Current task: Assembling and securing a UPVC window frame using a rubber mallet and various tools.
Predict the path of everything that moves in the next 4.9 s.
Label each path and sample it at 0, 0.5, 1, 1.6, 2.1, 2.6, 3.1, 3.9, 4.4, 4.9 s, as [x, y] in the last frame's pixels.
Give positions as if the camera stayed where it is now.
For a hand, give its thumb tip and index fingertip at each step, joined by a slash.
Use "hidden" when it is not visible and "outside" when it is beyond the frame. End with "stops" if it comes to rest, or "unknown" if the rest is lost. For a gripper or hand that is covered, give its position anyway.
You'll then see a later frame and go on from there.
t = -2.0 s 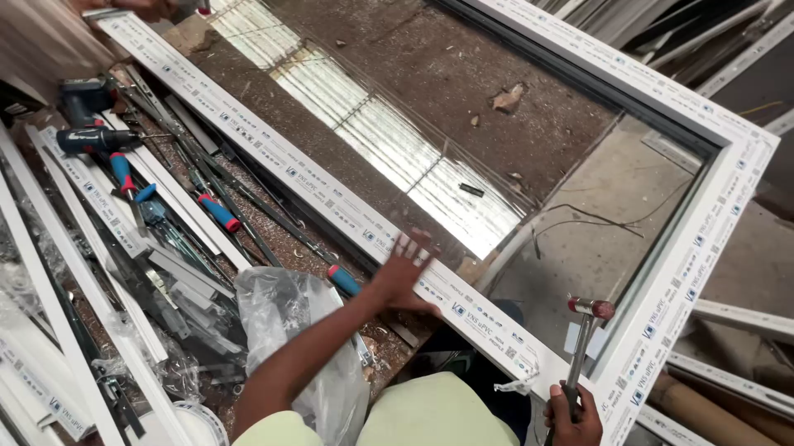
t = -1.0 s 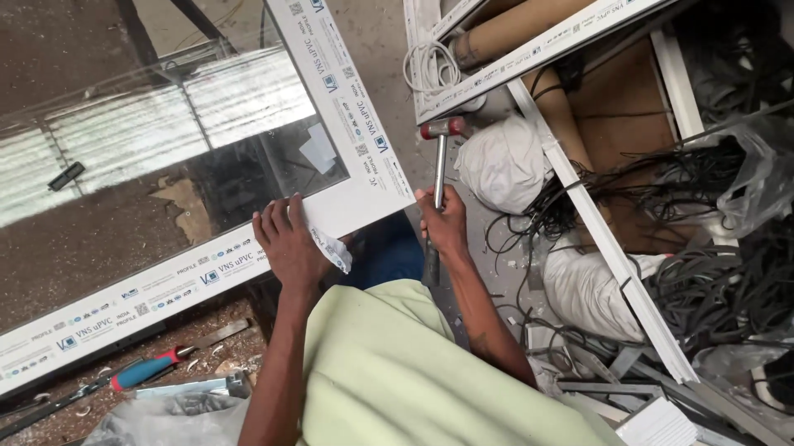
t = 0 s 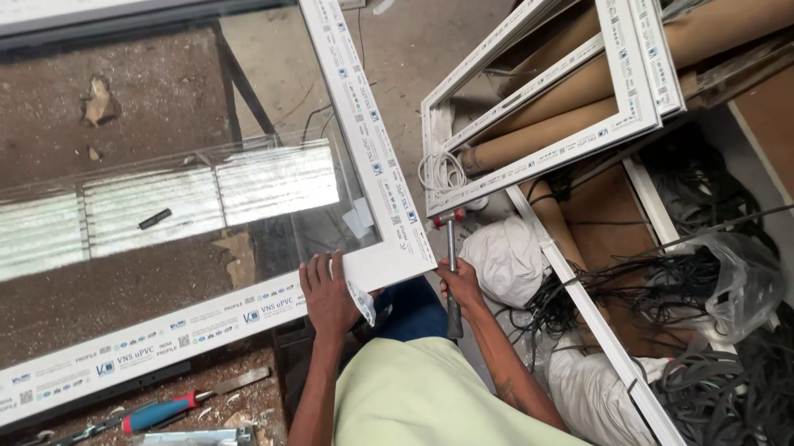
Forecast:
red-faced mallet with black grip: [453, 266] [460, 235] [460, 227] [455, 212] [454, 181] [496, 156] [452, 160] [482, 91] [477, 85] [473, 91]
chisel with blue and red handle: [190, 400] [190, 400] [190, 400] [190, 400] [169, 380] [224, 394] [428, 241] [477, 169] [468, 161] [454, 214]
white uPVC window frame with glass pane: [136, 180] [115, 210] [148, 204] [151, 180] outside stops
left hand: [379, 289]/[337, 253] [362, 268]/[337, 244] [363, 261]/[338, 240] [245, 284]/[198, 299] [213, 361]/[174, 382] [224, 373]/[220, 398] [440, 227]/[416, 234] [482, 149]/[461, 161] [460, 163]/[453, 149] [453, 209]/[430, 199]
right hand: [436, 269]/[440, 265] [449, 249]/[449, 238] [454, 241]/[454, 232] [453, 236]/[450, 224] [448, 201]/[455, 201] [493, 178]/[504, 179] [455, 174]/[453, 172] [475, 102]/[473, 102] [470, 96]/[469, 97] [468, 101]/[468, 103]

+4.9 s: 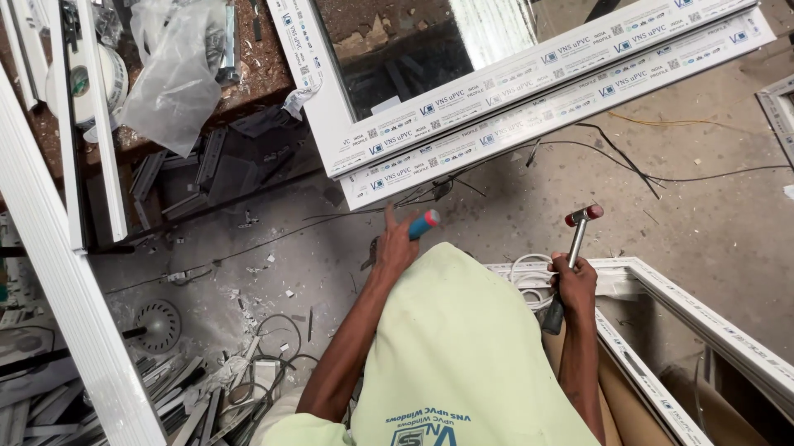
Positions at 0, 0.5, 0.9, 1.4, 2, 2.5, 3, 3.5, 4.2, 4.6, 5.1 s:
red-faced mallet with black grip: [571, 261] [574, 262] [569, 272] [571, 275] [556, 264] [560, 264] [553, 248] [495, 189] [496, 184] [507, 179] [558, 237]
chisel with blue and red handle: [404, 235] [382, 244] [371, 252] [343, 226] [343, 227] [344, 228] [347, 228] [347, 223] [347, 222] [345, 223] [341, 230]
left hand: [414, 237]/[421, 211] [388, 244]/[384, 214] [378, 250]/[382, 233] [334, 197]/[340, 200] [348, 202]/[349, 210] [348, 203]/[350, 211] [348, 200]/[350, 206] [351, 198]/[353, 207] [353, 197]/[350, 211] [351, 199]/[350, 207] [348, 207]/[346, 216]
right hand: [554, 253]/[556, 257] [558, 252]/[558, 258] [555, 266]/[555, 273] [557, 266]/[559, 272] [541, 258]/[542, 264] [544, 255]/[544, 264] [539, 246]/[542, 248] [486, 194]/[487, 187] [494, 183]/[490, 192] [508, 183]/[502, 205] [550, 233]/[550, 251]

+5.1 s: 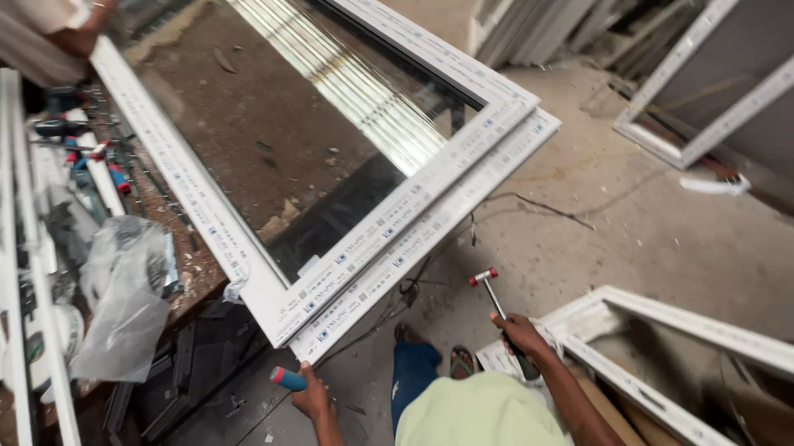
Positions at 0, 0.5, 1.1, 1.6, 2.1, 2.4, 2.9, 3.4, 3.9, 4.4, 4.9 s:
red-faced mallet with black grip: [501, 315] [559, 262] [653, 222] [690, 116] [637, 85] [628, 95] [664, 96] [679, 95] [683, 97] [650, 95] [618, 101]
chisel with blue and red handle: [310, 389] [434, 278] [558, 180] [570, 162] [593, 154] [579, 144] [587, 144] [571, 144] [583, 147] [607, 160] [595, 183]
left hand: [311, 364]/[313, 372] [454, 269]/[441, 277] [579, 181]/[560, 151] [577, 163]/[550, 134] [597, 147]/[585, 134] [585, 142]/[551, 121] [593, 136]/[552, 123] [577, 138]/[544, 121] [591, 132]/[579, 136] [615, 141]/[598, 148] [595, 162]/[580, 170]
right hand: [491, 315]/[501, 330] [549, 262]/[549, 277] [642, 215]/[636, 229] [679, 118]/[682, 132] [629, 87]/[635, 99] [625, 98]/[631, 112] [654, 97]/[657, 110] [671, 96]/[674, 109] [673, 99]/[677, 112] [646, 93]/[642, 109] [617, 105]/[619, 118]

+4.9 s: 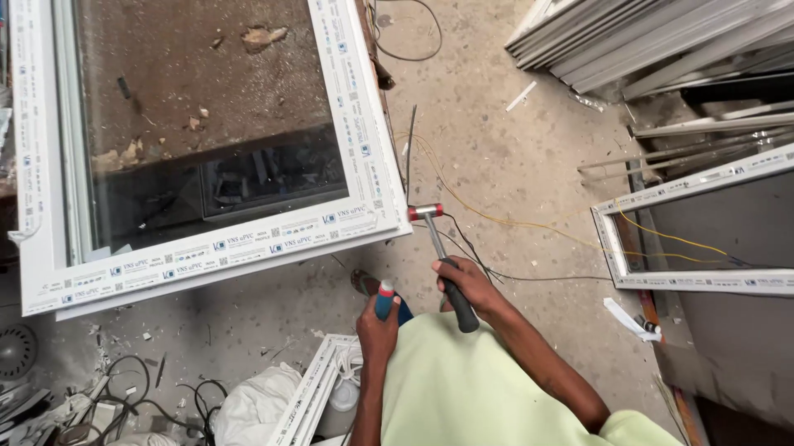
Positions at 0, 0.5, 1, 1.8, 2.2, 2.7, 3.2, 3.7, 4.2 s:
red-faced mallet with black grip: [443, 260] [487, 254] [416, 275] [444, 282] [447, 293] [395, 290] [404, 291] [404, 298] [405, 303]
chisel with blue and red handle: [381, 317] [353, 286] [310, 239] [301, 235] [303, 237] [297, 238] stops
white uPVC window frame with glass pane: [192, 74] [192, 74] [151, 3] [100, 33] [101, 24] [129, 20] [154, 66] [177, 75] [191, 84]
left hand: [396, 297]/[386, 294] [371, 273]/[340, 257] [330, 243]/[307, 211] [321, 249]/[307, 209] [320, 249]/[306, 211] [318, 246]/[306, 207] [317, 247]/[303, 211] stops
right hand: [433, 267]/[434, 276] [477, 252]/[471, 259] [401, 282]/[404, 277] [419, 289]/[431, 282] [426, 304]/[432, 293] [371, 306]/[383, 292] [379, 304]/[392, 294] [376, 313]/[391, 302] [381, 314]/[396, 307]

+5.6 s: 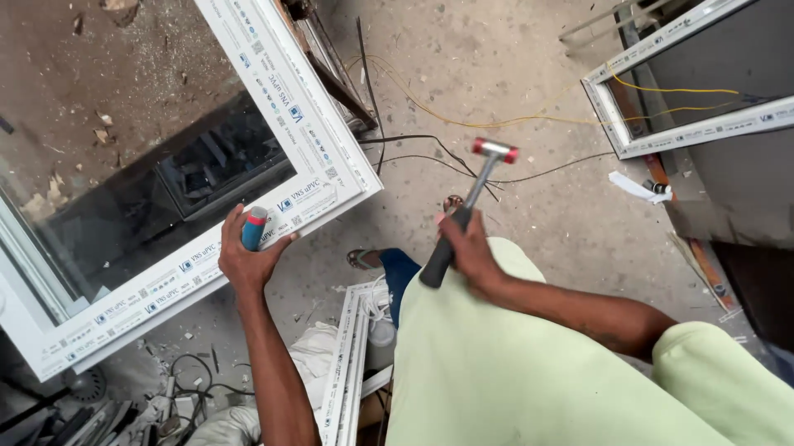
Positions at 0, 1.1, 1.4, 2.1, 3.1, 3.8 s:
red-faced mallet with black grip: [469, 204] [430, 222] [463, 197] [429, 201] [418, 225] [444, 222]
white uPVC window frame with glass pane: [93, 118] [81, 114] [91, 117] [98, 122] [189, 162] [186, 162]
right hand: [439, 217]/[447, 211] [415, 249]/[418, 232] [445, 213]/[441, 210] [416, 226]/[417, 222] [421, 255]/[437, 236] [441, 245]/[443, 241]

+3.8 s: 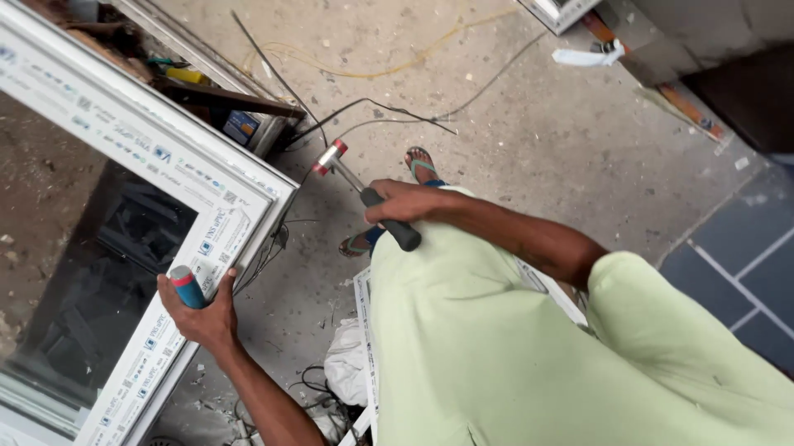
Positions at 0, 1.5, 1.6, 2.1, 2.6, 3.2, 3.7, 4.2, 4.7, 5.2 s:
red-faced mallet with black grip: [365, 193] [462, 115] [479, 110] [474, 100] [460, 121] [504, 118] [494, 113] [510, 199] [504, 254] [488, 255]
chisel with blue and red handle: [192, 297] [328, 217] [324, 218] [321, 221] [384, 195] [369, 171] [368, 170] [372, 168] [375, 176] [373, 177]
white uPVC window frame with glass pane: [68, 254] [117, 239] stops
left hand: [234, 267]/[164, 271] [330, 219]/[317, 187] [326, 220]/[310, 187] [322, 222]/[317, 209] [424, 194]/[392, 181] [420, 185]/[382, 168] [408, 181]/[382, 172] [390, 180]/[383, 174] stops
right hand: [369, 218]/[376, 211] [447, 136]/[448, 132] [460, 128]/[461, 126] [461, 112]/[458, 116] [444, 133]/[439, 138] [487, 122]/[485, 127] [480, 117]/[477, 123] [489, 233]/[503, 200] [476, 284]/[500, 259] [471, 285]/[489, 264]

